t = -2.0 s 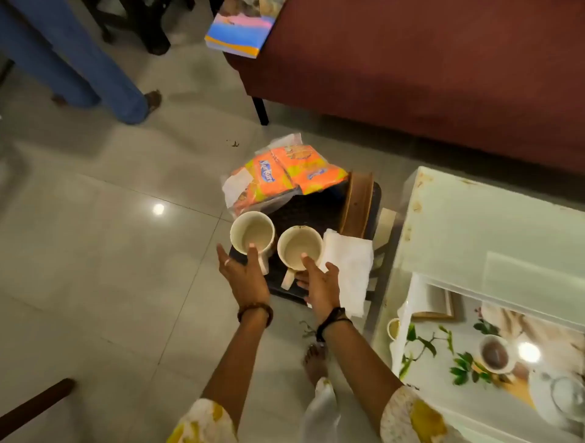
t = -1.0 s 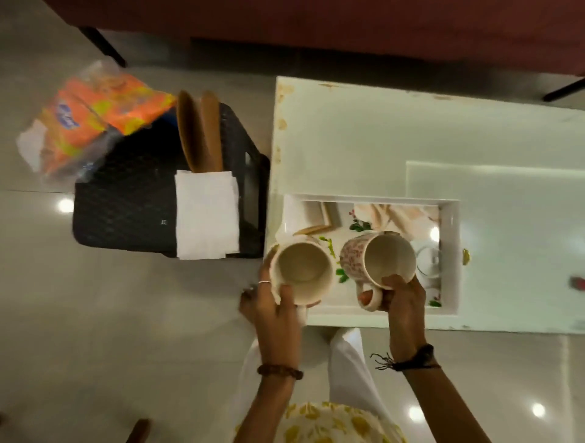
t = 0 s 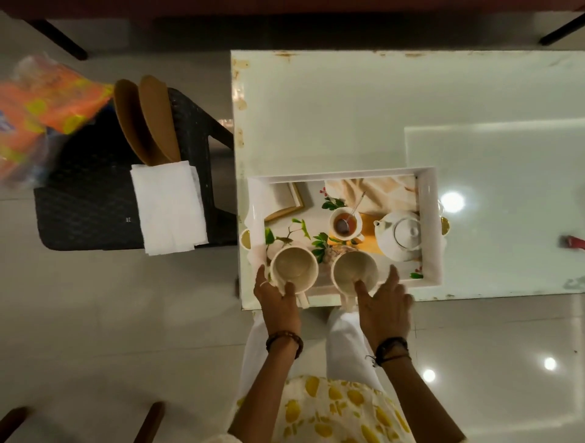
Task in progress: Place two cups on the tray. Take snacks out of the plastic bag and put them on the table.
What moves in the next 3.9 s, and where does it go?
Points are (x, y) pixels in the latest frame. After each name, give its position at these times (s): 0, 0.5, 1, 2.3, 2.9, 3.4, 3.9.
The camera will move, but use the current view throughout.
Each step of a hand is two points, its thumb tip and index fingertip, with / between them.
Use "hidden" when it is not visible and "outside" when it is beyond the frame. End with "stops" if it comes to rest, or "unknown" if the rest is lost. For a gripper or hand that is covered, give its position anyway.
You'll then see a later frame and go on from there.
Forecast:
clear zip bag with blue seal: (48, 117) (48, 117) (54, 112) (295, 151) (370, 169) (367, 208) (361, 202)
orange Kurkure snack packet: (66, 99) (66, 99) (66, 99) (270, 57) (338, 120) (360, 162) (357, 158)
orange Kurkure snack packet: (6, 138) (6, 138) (10, 130) (267, 213) (323, 208) (326, 243) (312, 245)
left hand: (294, 281)/(268, 263) (164, 217)/(148, 193) (39, 150)/outside (229, 160)/(276, 137) (317, 182)/(302, 161) (331, 219)/(310, 188) (303, 226)/(295, 202)
right hand: (357, 284)/(386, 269) (127, 192)/(142, 168) (34, 149)/(54, 142) (379, 98)/(333, 124) (529, 113)/(543, 125) (430, 147)/(415, 171) (445, 164)/(445, 178)

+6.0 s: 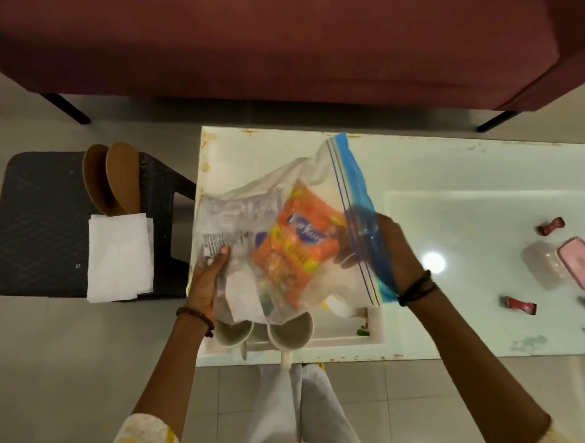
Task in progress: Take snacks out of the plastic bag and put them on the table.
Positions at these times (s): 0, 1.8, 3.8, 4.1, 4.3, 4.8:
clear zip bag with blue seal: (292, 237) (300, 255) hidden (265, 253) (219, 226) (247, 236)
orange Kurkure snack packet: (300, 242) (374, 323) stops
orange Kurkure snack packet: hidden (348, 226) (373, 248) stops
orange Kurkure snack packet: hidden (269, 252) hidden (383, 257) (356, 280) (336, 322)
right hand: (352, 200)/(340, 214) (393, 218)/(395, 227) unknown

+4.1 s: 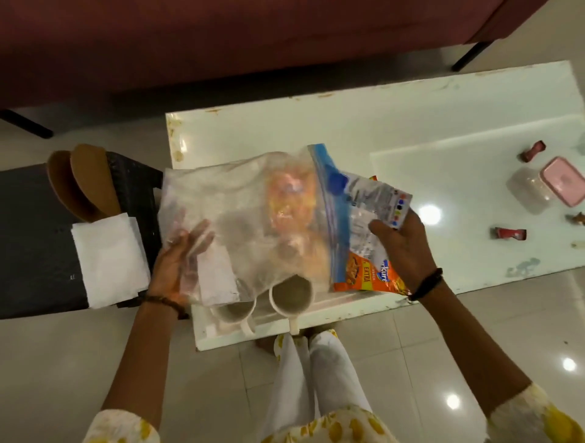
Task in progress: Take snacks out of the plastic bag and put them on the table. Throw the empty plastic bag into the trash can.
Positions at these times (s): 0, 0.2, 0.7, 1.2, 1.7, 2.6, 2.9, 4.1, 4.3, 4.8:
clear zip bag with blue seal: (254, 228) (201, 209) (233, 212) (273, 244) (309, 266) (356, 220) (370, 207) (559, 224) (581, 206) outside
orange Kurkure snack packet: (367, 208) (346, 237) (337, 282) (342, 290) stops
left hand: (187, 233)/(192, 211) (148, 221)/(164, 201) (174, 226)/(181, 204) (238, 275)/(241, 248) (213, 264)/(249, 271) unknown
right hand: (369, 218)/(370, 204) (359, 249)/(357, 225) (340, 315)/(321, 287) (334, 274)/(316, 264) (364, 278)/(356, 242) unknown

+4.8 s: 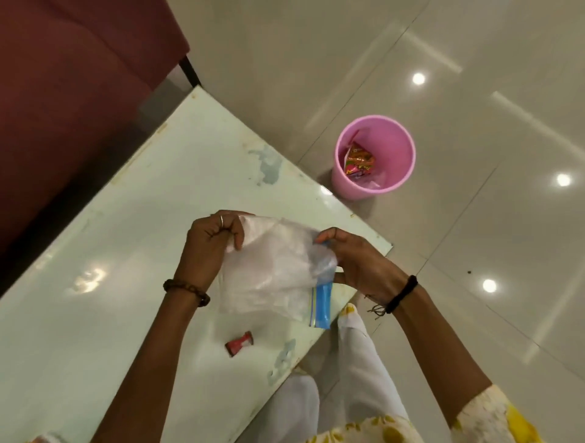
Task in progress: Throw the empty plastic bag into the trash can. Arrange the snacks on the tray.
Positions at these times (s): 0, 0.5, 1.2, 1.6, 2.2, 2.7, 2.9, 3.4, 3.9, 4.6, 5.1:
clear zip bag with blue seal: (276, 269) (391, 152) (380, 149) (380, 149) hidden hidden hidden hidden hidden hidden hidden
left hand: (222, 240)/(238, 248) (393, 144)/(383, 136) (369, 159)/(370, 141) (133, 377)/(116, 345) outside outside outside outside outside outside outside
right hand: (319, 248)/(316, 246) (409, 172)/(421, 158) (375, 159)/(369, 147) (145, 359)/(135, 355) outside outside outside outside outside outside outside

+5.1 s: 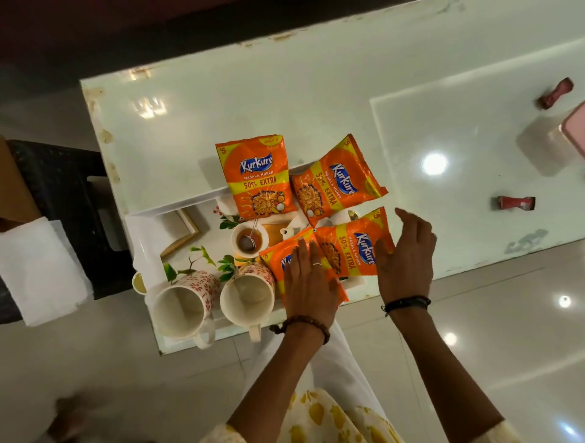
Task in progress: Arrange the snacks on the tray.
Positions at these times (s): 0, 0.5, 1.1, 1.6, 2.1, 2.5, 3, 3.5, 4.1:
white floral mug: (184, 308) (184, 308) (184, 308) (184, 308) (184, 308) (184, 308) (184, 308) (184, 308) (195, 303)
orange Kurkure snack packet: (256, 177) (256, 177) (256, 177) (256, 177) (256, 177) (256, 177) (261, 180) (258, 168) (245, 168)
orange Kurkure snack packet: (300, 269) (300, 291) (310, 294) (310, 294) (308, 295) (300, 301) stops
left hand: (334, 272)/(310, 237) (291, 260)/(297, 254) (296, 279)/(298, 248) (293, 284)/(293, 249) (283, 286)/(283, 258) (263, 212)/(237, 195) (260, 208)/(242, 188) (247, 199)/(232, 171) (187, 287)/(176, 261)
right hand: (382, 235)/(396, 212) (308, 270)/(301, 250) (318, 273)/(310, 257) (336, 283)/(336, 258) (322, 288)/(327, 265) (291, 233)/(281, 215) (292, 224)/(277, 199) (302, 230)/(288, 206) (236, 297)/(241, 263)

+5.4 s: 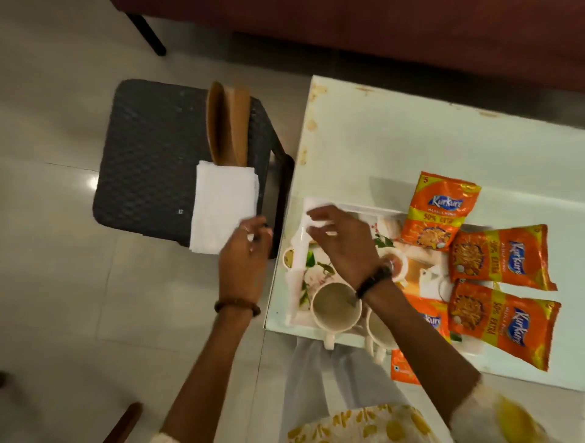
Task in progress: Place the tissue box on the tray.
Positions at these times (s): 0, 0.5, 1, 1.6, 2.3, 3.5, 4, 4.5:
brown wooden tissue holder: (228, 125) (231, 124) (328, 176) (354, 264) stops
stack of white tissues: (223, 206) (223, 206) (223, 206) (223, 206) (228, 202) (386, 240) (381, 266) (359, 266)
left hand: (266, 227)/(265, 216) (210, 123)/(205, 117) (361, 213)/(308, 138) (334, 267)/(334, 239) (226, 225)/(227, 203) (328, 227)/(341, 218) (334, 272)/(342, 249) (316, 256)/(315, 247)
right hand: (309, 226)/(306, 215) (224, 110)/(235, 115) (361, 179)/(355, 172) (380, 256)/(368, 247) (227, 227)/(242, 235) (428, 248)/(426, 240) (413, 280)/(416, 264) (396, 282)/(392, 271)

